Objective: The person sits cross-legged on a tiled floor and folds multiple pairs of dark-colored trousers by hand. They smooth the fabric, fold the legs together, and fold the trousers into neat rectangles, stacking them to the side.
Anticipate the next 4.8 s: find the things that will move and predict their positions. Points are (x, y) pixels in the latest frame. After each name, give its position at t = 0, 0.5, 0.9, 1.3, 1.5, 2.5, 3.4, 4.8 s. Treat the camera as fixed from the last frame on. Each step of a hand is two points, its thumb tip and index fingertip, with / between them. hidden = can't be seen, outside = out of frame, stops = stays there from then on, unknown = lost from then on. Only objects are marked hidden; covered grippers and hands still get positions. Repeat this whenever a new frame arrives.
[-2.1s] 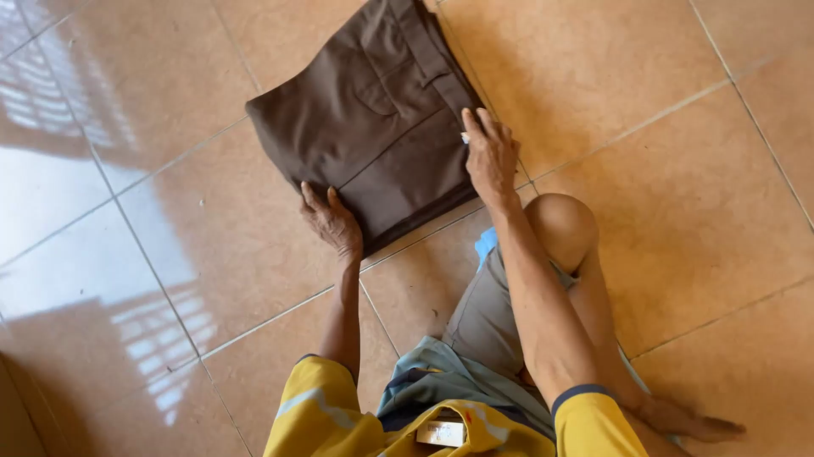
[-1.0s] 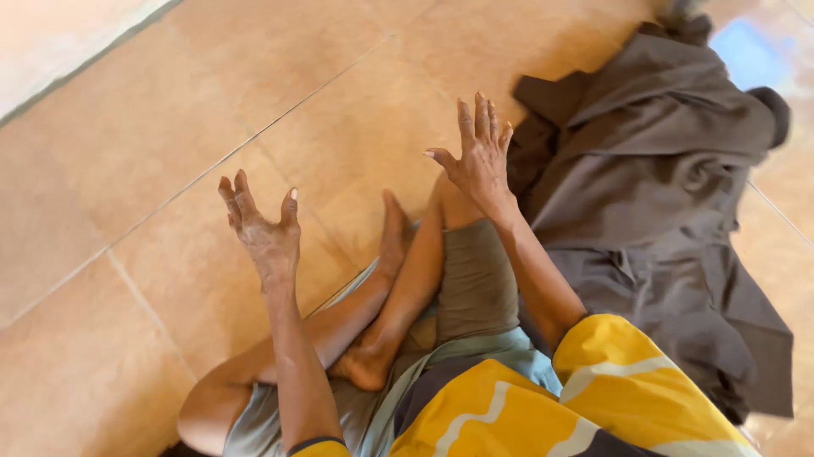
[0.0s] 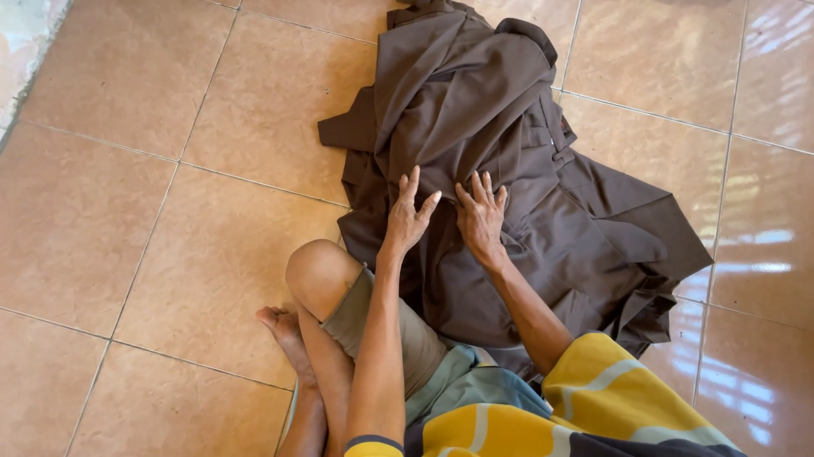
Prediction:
dark brown trousers: (458, 121) (452, 150) (428, 162) (299, 183) (205, 238) (166, 370) (183, 453) outside
left hand: (439, 193)/(416, 166) (431, 217)/(394, 192) (382, 226)/(378, 197) (239, 272)/(211, 250) (131, 367)/(67, 368) (240, 407)/(218, 400) outside (255, 425)/(226, 424)
right hand: (457, 201)/(456, 183) (407, 292)/(413, 287) (418, 264)/(459, 198) (276, 240)/(276, 216) (197, 307)/(193, 277) (228, 313)/(219, 297) (230, 350)/(220, 339) (229, 403)/(186, 372)

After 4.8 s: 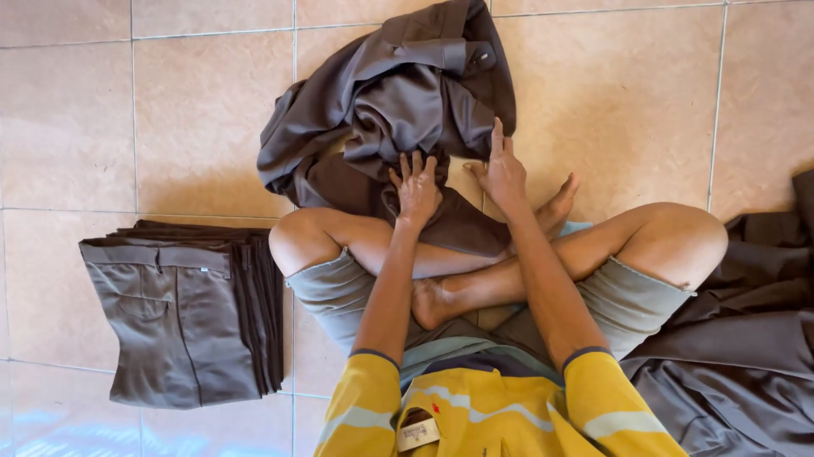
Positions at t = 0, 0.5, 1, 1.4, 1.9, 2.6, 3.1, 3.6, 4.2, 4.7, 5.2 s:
dark brown trousers: (388, 121) (389, 140) (396, 144) (393, 150) (395, 142) (395, 137) (385, 146) (392, 140) (402, 135) (361, 133) (381, 126)
left hand: (435, 191)/(433, 164) (348, 172)/(347, 167) (414, 156)/(427, 153) (440, 146)/(429, 154) (451, 181)/(430, 137) (473, 191)/(474, 156) (349, 148)/(353, 148) (392, 110)/(388, 96) (479, 159)/(489, 150) (475, 159)/(471, 146) (464, 111)/(455, 104)
right hand: (467, 167)/(498, 116) (506, 182)/(540, 150) (470, 230)/(476, 211) (474, 182)/(494, 173) (484, 171)/(490, 156) (475, 180)/(468, 168) (494, 219)/(507, 201) (493, 183)/(489, 185) (498, 171)/(495, 159) (427, 224)/(417, 202) (445, 184)/(438, 168)

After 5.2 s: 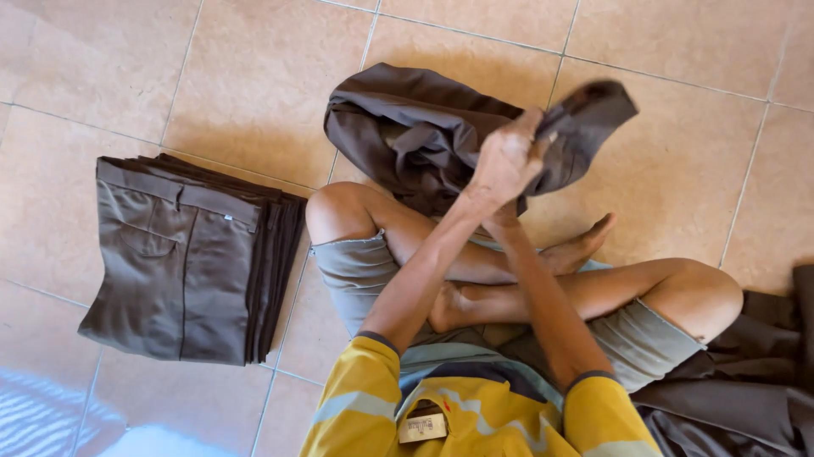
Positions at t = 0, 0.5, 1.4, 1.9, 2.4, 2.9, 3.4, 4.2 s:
dark brown trousers: (445, 133) (574, 135) (526, 144) (539, 148) (533, 142) (529, 144) (523, 144) (518, 144)
left hand: (549, 139)/(543, 131) (448, 101)/(438, 103) (351, 133)/(334, 134) (356, 135)/(353, 136) (358, 137)/(352, 135) (356, 137)/(348, 133) (349, 136)/(341, 139) (347, 135)/(338, 141)
right hand: (479, 204)/(477, 187) (455, 212)/(462, 178) (572, 198)/(600, 167) (627, 223)/(635, 192) (627, 122)/(654, 95) (621, 144)/(626, 129) (626, 216)/(637, 194) (529, 210)/(532, 211)

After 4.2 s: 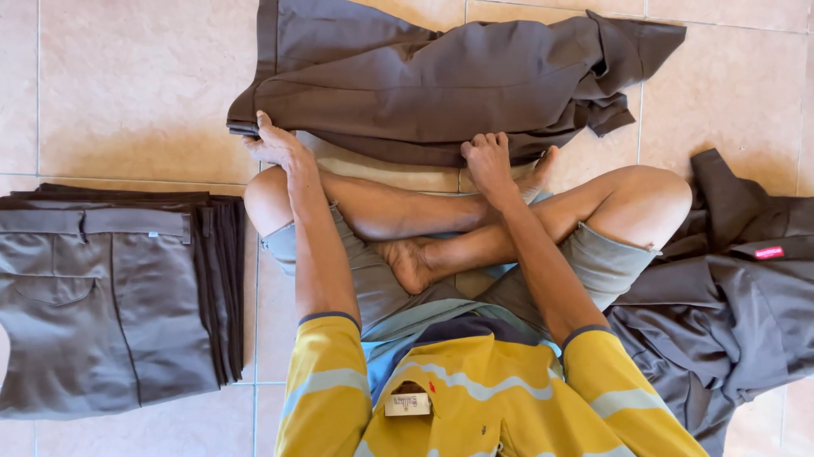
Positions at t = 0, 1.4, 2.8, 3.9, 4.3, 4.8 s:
dark brown trousers: (439, 89) (441, 85) (453, 90) (376, 109) (368, 118) (360, 111)
left hand: (260, 113)/(252, 122) (257, 108)/(251, 116) (464, 122)/(470, 86) (264, 141)/(261, 119) (256, 139)/(255, 117) (259, 139)/(252, 118)
right hand: (464, 153)/(467, 155) (508, 120)/(503, 116) (484, 104)/(478, 102) (436, 146)/(432, 131) (475, 170)/(483, 150) (362, 164)/(352, 132)

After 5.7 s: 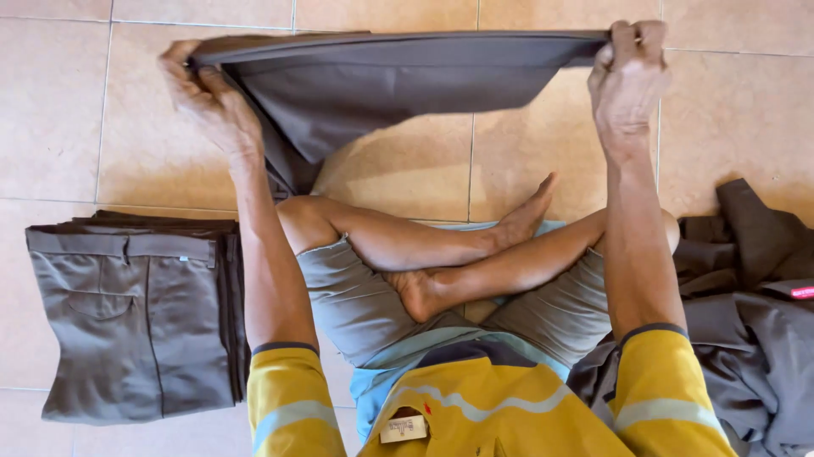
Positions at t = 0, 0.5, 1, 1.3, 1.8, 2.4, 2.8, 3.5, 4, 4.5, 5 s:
dark brown trousers: (362, 83) (392, 120) (388, 120) (392, 125) (383, 127) (383, 131) (390, 131) (364, 135) (408, 108) (414, 107) (394, 111)
left hand: (212, 81)/(200, 48) (260, 187)/(260, 171) (370, 178)/(357, 156) (381, 158)/(376, 146) (382, 151)/(371, 124) (388, 153)/(360, 127) (392, 152)/(375, 125) (403, 159)/(395, 143) (405, 174)/(394, 144) stops
right hand: (623, 51)/(612, 36) (515, 179)/(516, 167) (523, 143)/(545, 140) (543, 150)/(550, 147) (537, 155)/(545, 156) (539, 150)/(545, 153) (567, 129)/(573, 124) (490, 150)/(498, 152) (536, 148)/(564, 137) (524, 125)/(524, 113) (547, 141)/(555, 144)

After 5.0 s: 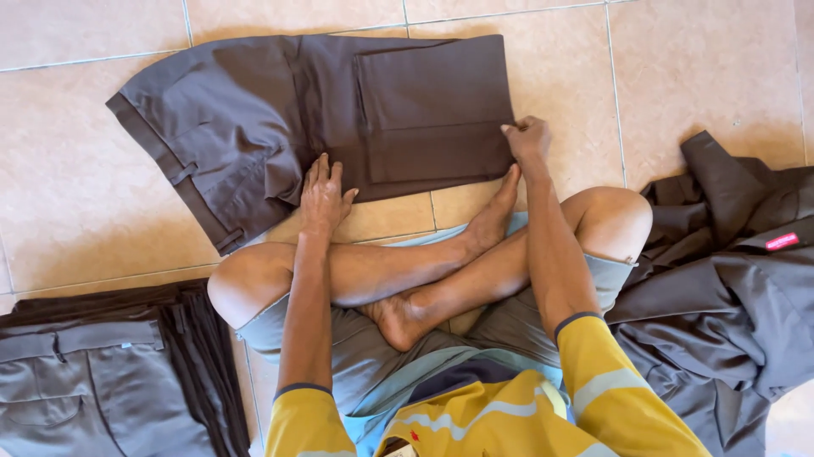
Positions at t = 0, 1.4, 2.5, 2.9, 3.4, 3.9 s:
dark brown trousers: (331, 124) (373, 111) (377, 132) (348, 132) (322, 130) (361, 133)
left hand: (355, 193)/(338, 165) (385, 161)/(376, 164) (409, 183)/(407, 166) (410, 176)/(415, 169) (405, 184)/(401, 184) (311, 164)/(284, 168)
right hand: (503, 125)/(511, 126) (522, 114)/(556, 117) (564, 98)/(576, 113) (415, 40)/(430, 48) (411, 148)/(426, 146) (461, 138)/(457, 140)

